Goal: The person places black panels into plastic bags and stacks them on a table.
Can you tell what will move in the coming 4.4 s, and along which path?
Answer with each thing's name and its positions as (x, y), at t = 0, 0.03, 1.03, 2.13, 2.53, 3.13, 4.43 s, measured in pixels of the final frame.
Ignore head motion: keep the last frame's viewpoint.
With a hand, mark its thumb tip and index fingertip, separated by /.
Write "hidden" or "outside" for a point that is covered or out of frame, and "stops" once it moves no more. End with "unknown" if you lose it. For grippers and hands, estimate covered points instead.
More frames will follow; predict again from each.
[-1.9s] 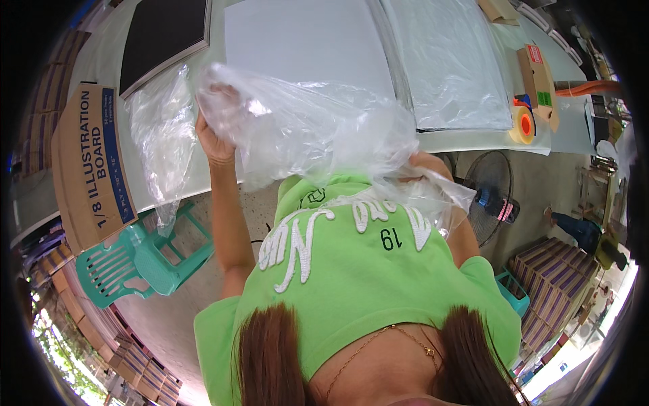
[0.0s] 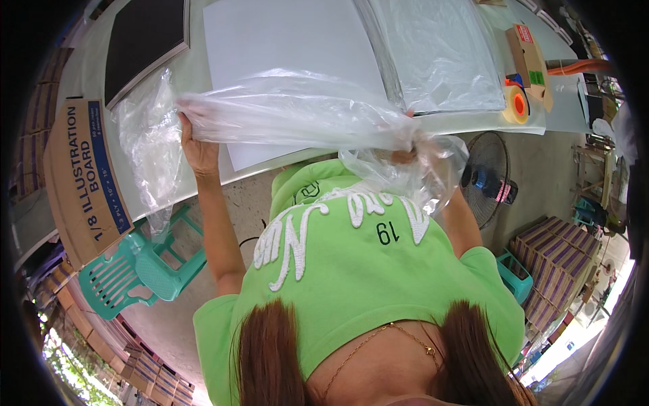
black and white illustration board: (292, 59) (292, 59) (292, 59) (292, 59) (292, 59) (292, 81) (259, 5)
clear plastic bag: (299, 112) (299, 114) (305, 122) (325, 156) (323, 158) (317, 155) (240, 17)
clear plastic bag: (411, 175) (411, 178) (392, 182) (410, 188) (394, 177) (367, 165) (386, 93)
left hand: (185, 119)/(195, 104) (181, 118)/(189, 104) (160, 126)/(176, 123) (218, 170)/(227, 165) (233, 187)/(232, 173) (245, 183)/(234, 161) (46, 152)/(31, 135)
right hand: (420, 112)/(399, 122) (414, 117)/(394, 129) (414, 126)/(397, 117) (436, 138)/(415, 138) (405, 145)/(407, 136) (398, 150)/(392, 121) (528, 32)/(536, 11)

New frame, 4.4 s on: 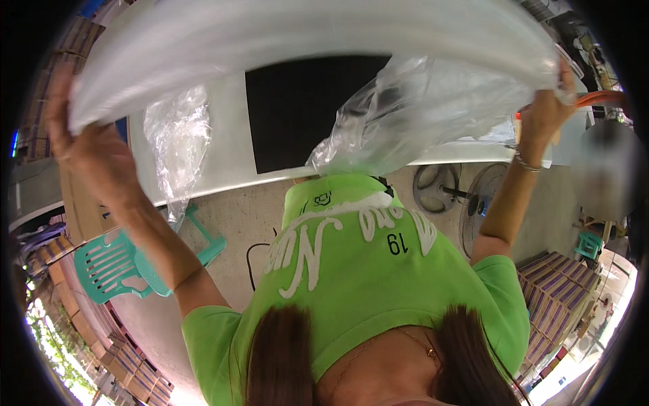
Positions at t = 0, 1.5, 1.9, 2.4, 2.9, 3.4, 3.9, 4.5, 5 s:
black and white illustration board: (314, 20) (361, 1) (361, 123) (372, 189) (351, 215) (368, 215) (401, 8) (450, 60) (466, 68)
clear plastic bag: (314, 28) (344, 4) (349, 130) (367, 191) (348, 216) (363, 217) (396, 9) (448, 60) (465, 68)
clear plastic bag: (411, 117) (463, 130) (452, 195) hidden hidden hidden (430, 170) (471, 142) (482, 150)
left hand: (88, 102)/(76, 80) (128, 99)/(142, 78) (172, 115)/(180, 98) (228, 138)/(229, 126) (232, 118)/(227, 108) (227, 140)/(226, 125) (315, 88)/(298, 69) (430, 109)/(403, 76) (452, 112)/(431, 73)
right hand: (537, 68)/(545, 49) (502, 66)/(492, 59) (439, 119)/(431, 121) (406, 103)/(402, 105) (398, 94)/(394, 92) (418, 124)/(415, 101) (454, 114)/(461, 113) (505, 120)/(509, 120) (514, 97)/(515, 93)

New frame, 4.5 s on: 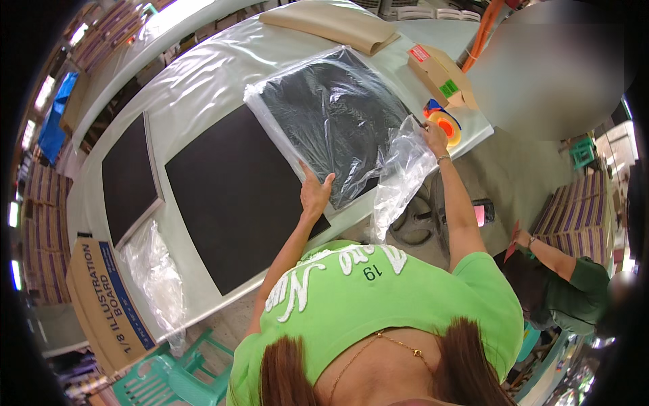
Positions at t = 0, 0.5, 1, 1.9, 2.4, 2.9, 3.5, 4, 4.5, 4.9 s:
clear plastic bag: (401, 173) (401, 179) (332, 190) (241, 247) (230, 247) (229, 244) (238, 232) (246, 205) (200, 237) (248, 205)
left hand: (334, 175)/(297, 161) (343, 170)/(311, 147) (325, 166)/(307, 137) (221, 204)/(222, 199) (218, 210)/(221, 206) (202, 208)/(210, 206) (216, 202)/(208, 188) (166, 220)/(198, 210) (129, 251)/(135, 228) (193, 267)/(208, 244)
right hand: (419, 129)/(424, 127) (400, 109)/(404, 102) (338, 99)/(300, 98) (215, 191)/(202, 162) (228, 216)/(193, 187) (214, 194)/(211, 185) (201, 171)/(207, 169) (282, 126)/(271, 118) (290, 159)/(256, 163) (348, 101)/(309, 94)

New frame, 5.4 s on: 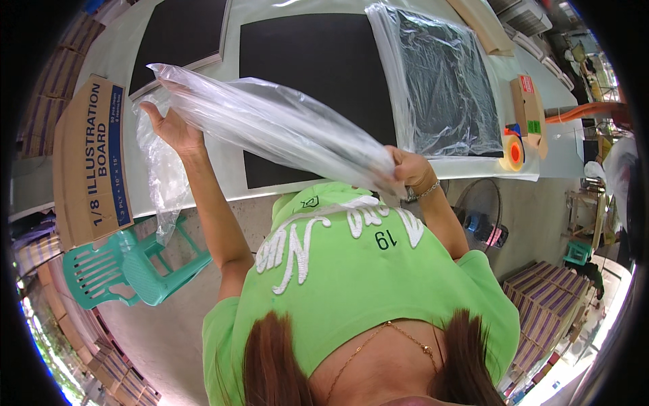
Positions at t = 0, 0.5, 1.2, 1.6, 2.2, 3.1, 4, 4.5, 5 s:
black and white illustration board: (314, 81) (314, 81) (274, 106) (270, 109) (271, 55) (290, 7) (406, 54) (393, 100) (427, 217)
clear plastic bag: (284, 127) (327, 178) (325, 188) (326, 183) (235, 90) hidden (391, 60) (338, 121) (379, 221)
left hand: (140, 109)/(158, 82) (243, 198)/(247, 179) (257, 213)/(242, 179) (250, 202)/(247, 179) (58, 157)/(56, 132) unknown
right hand: (396, 169)/(363, 159) (415, 175)/(410, 157) (408, 185)/(402, 158) (418, 167)/(402, 144) (539, 43)/(547, 21) (590, 79)/(579, 45) (534, 92)/(517, 59) (475, 100)/(451, 81) (415, 141)/(403, 133)

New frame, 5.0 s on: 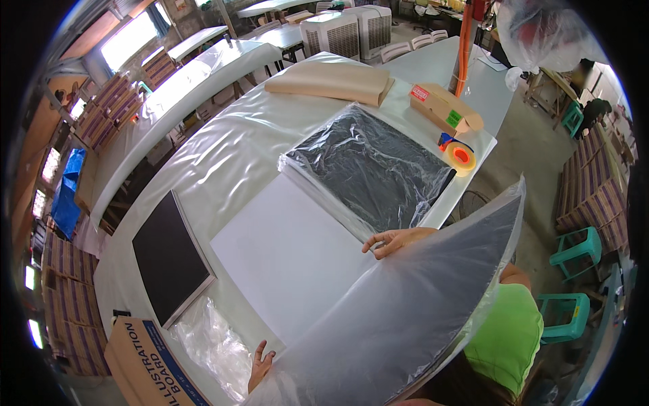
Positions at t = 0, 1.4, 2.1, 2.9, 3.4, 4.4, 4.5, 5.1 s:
black and white illustration board: (406, 320) (393, 316) (379, 302) (285, 193) (373, 173) (376, 168) stops
clear plastic bag: (406, 320) (393, 316) (379, 302) (285, 193) (373, 173) (376, 168) stops
left hand: (269, 350)/(266, 337) (276, 338)/(263, 332) (269, 325)/(261, 319) (288, 317)/(284, 311) (361, 236)/(340, 226) (403, 253)/(383, 226) stops
right hand: (382, 254)/(372, 252) (389, 258)/(389, 251) (407, 285)/(399, 265) (397, 249)/(401, 238) (448, 174)/(451, 167) (460, 183)/(447, 166) (461, 183)/(447, 165) (460, 187)/(441, 162)

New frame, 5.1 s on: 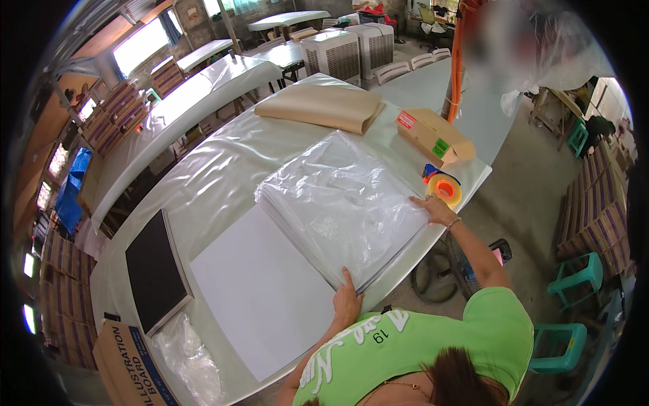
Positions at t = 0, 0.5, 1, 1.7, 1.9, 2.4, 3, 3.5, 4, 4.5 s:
bunch of clear plastic bags: (189, 360) (189, 360) (189, 360) (189, 360) (189, 360) (170, 393) (176, 394) (179, 388) (170, 397) outside
left hand: (363, 296)/(341, 269) (361, 296)/(340, 270) (361, 295)/(343, 271) (237, 359)/(233, 352) (212, 383)/(211, 379) (197, 387)/(189, 385) (219, 389)/(218, 383) (211, 381)/(206, 382) (207, 394)/(198, 390) outside/(207, 404)
right hand: (431, 222)/(410, 198) (432, 225)/(409, 199) (433, 213)/(407, 196) (345, 259)/(336, 247) (312, 275)/(303, 266) (265, 314)/(256, 309) (273, 321)/(265, 316) stops

